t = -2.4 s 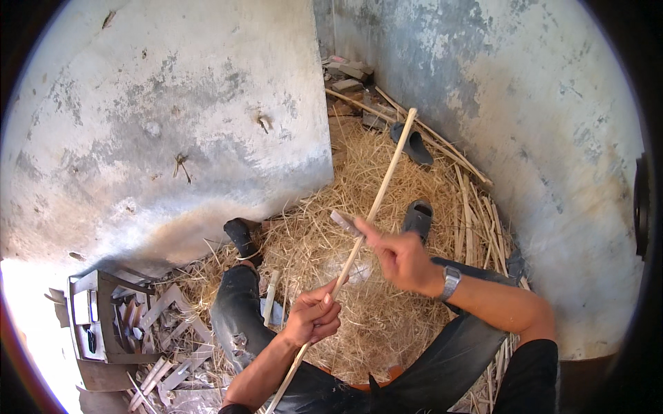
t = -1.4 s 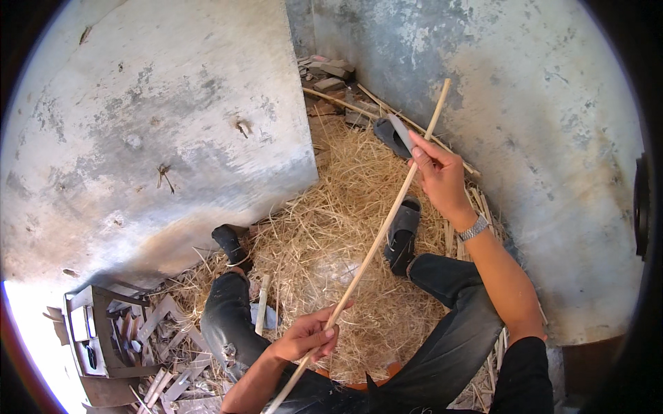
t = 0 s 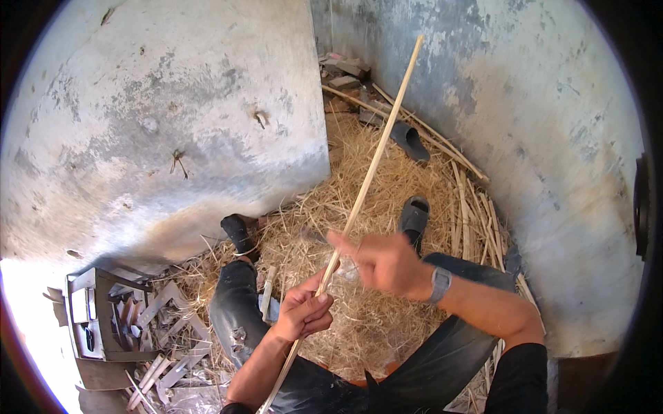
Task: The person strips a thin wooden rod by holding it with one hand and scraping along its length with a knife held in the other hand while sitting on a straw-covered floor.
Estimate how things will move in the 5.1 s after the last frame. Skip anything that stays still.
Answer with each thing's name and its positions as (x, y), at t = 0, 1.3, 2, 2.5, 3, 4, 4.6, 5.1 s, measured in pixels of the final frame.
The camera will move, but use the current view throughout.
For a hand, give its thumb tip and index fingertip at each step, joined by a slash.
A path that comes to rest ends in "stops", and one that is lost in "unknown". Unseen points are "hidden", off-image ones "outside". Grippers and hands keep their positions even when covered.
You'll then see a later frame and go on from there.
long thin wooden rod: (350, 223) (346, 229) (329, 237) (320, 254) (316, 240) (322, 254) (344, 227) (336, 220)
knife with pink handle: (337, 246) (323, 269) (340, 260) (341, 253) (383, 187) (338, 249) (408, 161) (401, 178)
left hand: (326, 297)/(338, 267) (319, 288)/(337, 264) (310, 282)/(320, 256) (305, 281)/(319, 260) (300, 282)/(313, 256) (307, 282)/(320, 261) (301, 299)/(321, 272) (303, 298)/(320, 267)
right hand: (367, 241)/(341, 221) (350, 267)/(329, 244) (354, 259)/(323, 254) (356, 241)/(330, 232) (384, 200)/(377, 178) (339, 265)/(361, 258) (388, 184)/(402, 195) (391, 195)/(395, 218)

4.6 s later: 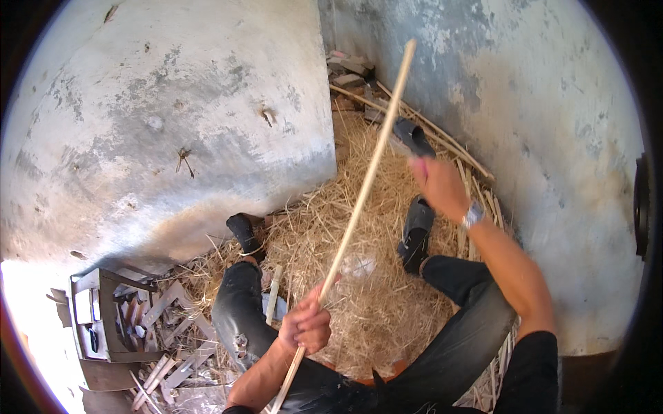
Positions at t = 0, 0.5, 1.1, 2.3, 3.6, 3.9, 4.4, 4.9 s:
long thin wooden rod: (351, 227) (344, 219) (331, 234) (350, 234) (341, 246) (339, 249) (364, 237) (346, 246)
knife with pink handle: (414, 159) (408, 176) (341, 261) (419, 158) (366, 215) (404, 157) (418, 167) (391, 189)
left hand: (309, 299)/(329, 272) (311, 298)/(328, 267) (314, 288)/(323, 262) (317, 295)/(333, 272) (327, 293)/(333, 267) (322, 302)/(329, 276) (335, 302)/(346, 275) (324, 301)/(333, 278)
right hand: (395, 183)/(409, 193) (399, 194)/(402, 216) (345, 270)/(365, 260) (410, 167)/(410, 185) (364, 237)/(381, 228) (407, 168)/(416, 175) (411, 173)/(414, 191) (388, 206)/(405, 207)

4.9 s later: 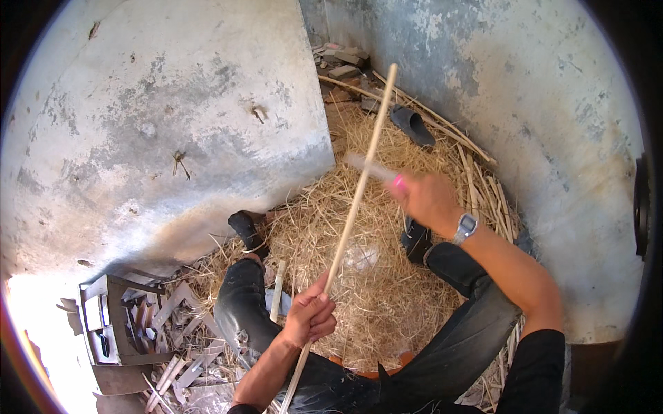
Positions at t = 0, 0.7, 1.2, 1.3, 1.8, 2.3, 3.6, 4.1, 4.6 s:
long thin wooden rod: (345, 238) (353, 241) (353, 249) (353, 243) (358, 251) (386, 238) (405, 297) (412, 284) (413, 283)
knife with pink handle: (390, 178) (388, 199) (352, 274) (348, 279) (420, 141) (427, 145) (428, 257) (399, 299) (401, 302)
left hand: (323, 295)/(333, 270) (331, 288)/(346, 272) (334, 296)/(345, 278) (331, 299)/(340, 279) (334, 305)/(340, 282) (353, 318)/(356, 287) (355, 370)/(360, 352) (361, 367)/(364, 347) (368, 360)/(371, 342)
right hand: (387, 196)/(405, 196) (386, 213)/(402, 220) (363, 269)/(380, 262) (356, 274)/(374, 267) (415, 162)/(427, 179) (412, 166)/(410, 174) (434, 268)/(441, 279) (412, 300)/(421, 303) (413, 302)/(426, 307)

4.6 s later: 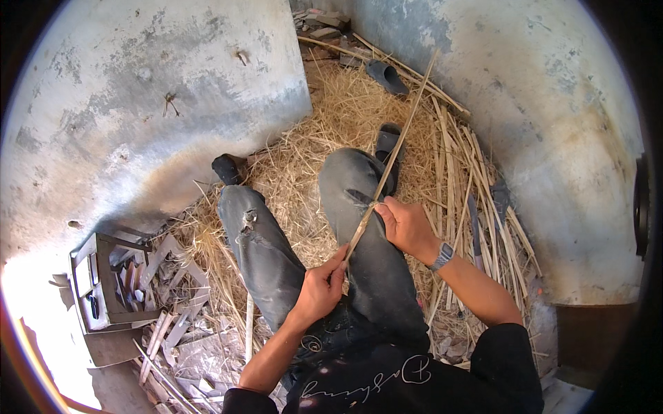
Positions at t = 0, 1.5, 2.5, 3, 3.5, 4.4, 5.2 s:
long thin wooden rod: (381, 186) (395, 175) (398, 174) (390, 165) (386, 198) (377, 195) (366, 216)
knife with pink handle: (370, 202) (382, 223) (384, 229) (440, 216) (418, 219) (377, 248) (408, 168)
left hand: (343, 267)/(345, 249) (355, 264)/(355, 241) (354, 260)/(356, 240) (345, 280)/(338, 249) (308, 332)/(305, 308) (356, 267)/(361, 275) (340, 300)/(343, 309)
right hand: (382, 200)/(395, 209) (374, 231)/(387, 222) (376, 235)/(387, 227) (417, 225)/(422, 225) (428, 224)/(413, 236) (375, 253)/(393, 250) (418, 172)/(431, 175)

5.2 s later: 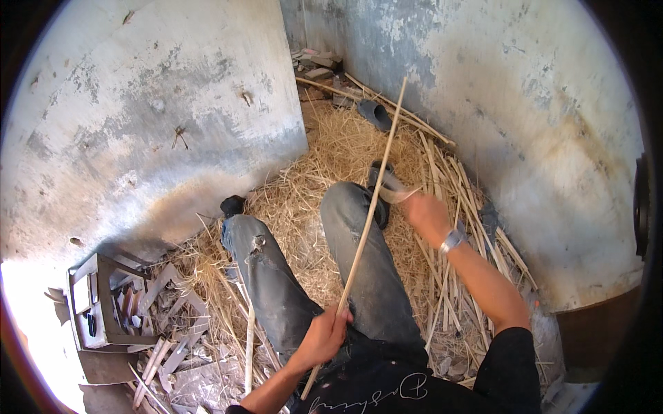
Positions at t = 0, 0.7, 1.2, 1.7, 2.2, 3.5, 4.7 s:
long thin wooden rod: (364, 238) (382, 214) (382, 203) (385, 204) (386, 197) (385, 173) (390, 157)
knife with pink handle: (398, 196) (396, 206) (379, 244) (395, 202) (365, 251) (428, 269) (600, 311)
thin peeled wood strip: hidden hidden hidden hidden (357, 263) (382, 292) (564, 255)
left hand: (345, 313)/(347, 322) (347, 302)/(346, 302) (346, 301)/(346, 296) (344, 301)/(342, 287) (349, 300)/(338, 277) (341, 285)/(347, 293) (379, 173)/(390, 183)
right hand: (406, 198)/(418, 200) (402, 215)/(400, 195) (388, 256)/(381, 239) (401, 213)/(397, 194) (380, 256)/(370, 241) (407, 288)/(415, 290) (589, 301)/(592, 297)

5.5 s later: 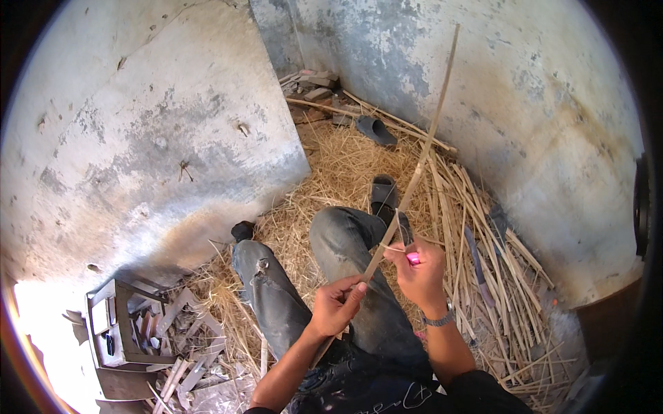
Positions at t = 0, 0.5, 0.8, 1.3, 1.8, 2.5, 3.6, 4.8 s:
long thin wooden rod: (405, 202) (370, 247) (373, 243) (379, 246) (387, 223) (383, 206) (393, 198) (380, 194)
knife with pink handle: (409, 245) (471, 254) (389, 237) (385, 233) (389, 236) (375, 279) (399, 210) (371, 273)
left hand: (362, 284)/(370, 278) (340, 284)/(360, 286) (350, 306)/(360, 298) (308, 360)/(307, 340) (332, 331)/(328, 316) (345, 312)/(345, 299) (333, 323)/(334, 310) (349, 296)/(353, 291)
right hand: (390, 247)/(393, 255) (461, 248)/(466, 242) (395, 246)/(397, 255) (390, 237)/(399, 251) (391, 241)/(398, 257) (379, 280)/(392, 293) (407, 215)/(405, 224) (376, 272)/(390, 286)

